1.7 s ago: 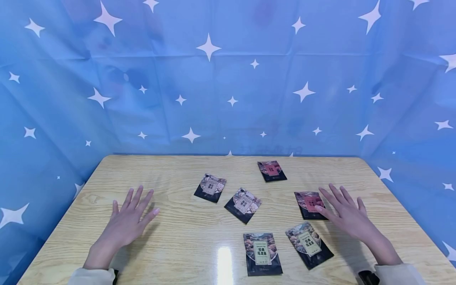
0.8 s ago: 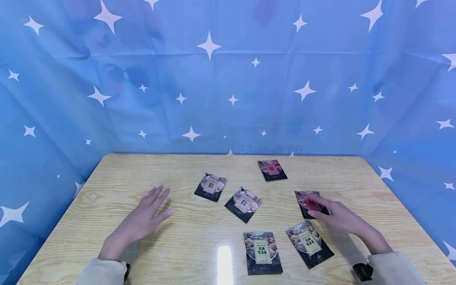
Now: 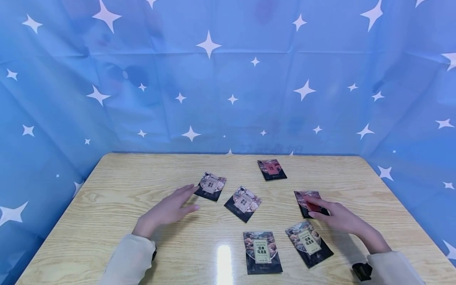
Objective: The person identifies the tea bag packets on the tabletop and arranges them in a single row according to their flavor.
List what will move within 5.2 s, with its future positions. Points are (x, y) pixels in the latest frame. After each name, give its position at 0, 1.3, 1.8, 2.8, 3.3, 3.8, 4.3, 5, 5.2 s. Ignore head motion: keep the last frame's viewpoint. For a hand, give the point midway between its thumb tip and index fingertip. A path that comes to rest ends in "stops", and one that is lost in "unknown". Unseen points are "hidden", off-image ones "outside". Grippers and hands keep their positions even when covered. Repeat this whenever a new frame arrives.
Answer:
pale pink and black tea packet: (210, 187) (211, 186) (208, 188) (184, 194) (161, 201) (149, 205) stops
left hand: (203, 196) (223, 187) (220, 189) (197, 194) (173, 201) (161, 207) (159, 203) stops

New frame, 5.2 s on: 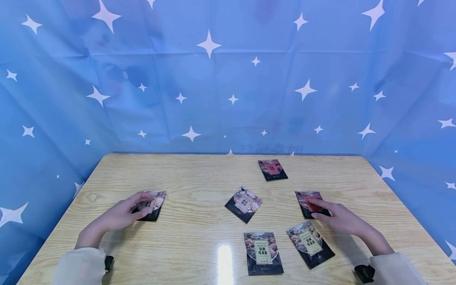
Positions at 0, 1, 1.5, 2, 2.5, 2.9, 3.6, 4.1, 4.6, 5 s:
pale pink and black tea packet: (244, 205) (244, 205) (244, 205) (242, 205) (235, 205) (220, 205) (193, 208) (183, 207) stops
right hand: (316, 206) (288, 193) (258, 205) (251, 206) (243, 205) (227, 204) (200, 208) (189, 207) (186, 207) (193, 203)

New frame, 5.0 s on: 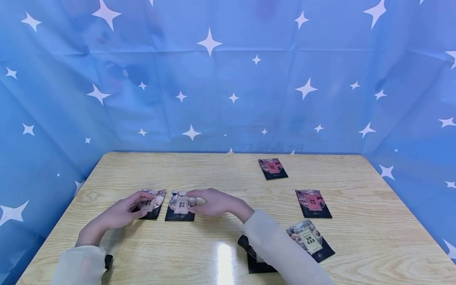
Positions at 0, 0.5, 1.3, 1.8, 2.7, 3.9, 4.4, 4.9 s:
green and black tea packet: (262, 253) (262, 253) (262, 253) (262, 251) (245, 231) (218, 207) stops
right hand: (193, 202) (222, 205) (260, 232) (271, 254) (249, 235) (221, 208) stops

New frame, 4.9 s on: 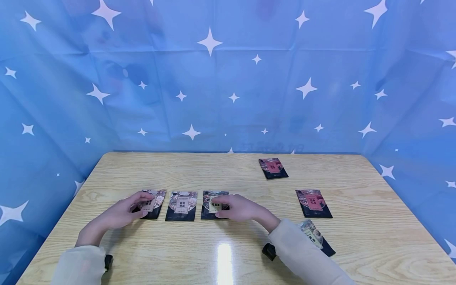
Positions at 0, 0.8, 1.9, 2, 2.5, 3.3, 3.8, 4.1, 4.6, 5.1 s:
green and black tea packet: (311, 242) (311, 242) (311, 242) (311, 242) (311, 242) (298, 233) (273, 215) (260, 209) (249, 204) (249, 205)
right hand: (218, 207) (232, 204) (287, 208) (293, 211) (319, 236) (306, 237) (279, 220) (264, 214) (252, 209) (251, 210)

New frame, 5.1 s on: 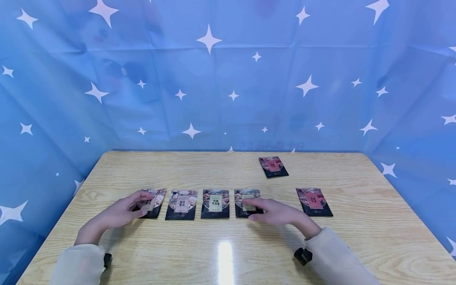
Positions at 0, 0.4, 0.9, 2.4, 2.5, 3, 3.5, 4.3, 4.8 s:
red and black tea packet: (314, 202) (314, 202) (314, 202) (314, 202) (314, 202) (314, 202) (308, 203) (290, 203) (282, 204)
right hand: (251, 209) (251, 209) (264, 200) (319, 201) (319, 201) (319, 202) (313, 203) (295, 203) (287, 204)

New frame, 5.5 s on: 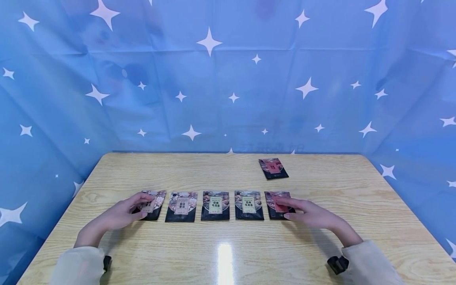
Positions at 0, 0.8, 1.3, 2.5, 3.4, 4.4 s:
red and black tea packet: (274, 169) (274, 169) (274, 169) (278, 170) (303, 183) (312, 201)
right hand: (285, 205) (290, 195) (287, 179) (282, 176) (309, 189) (318, 210)

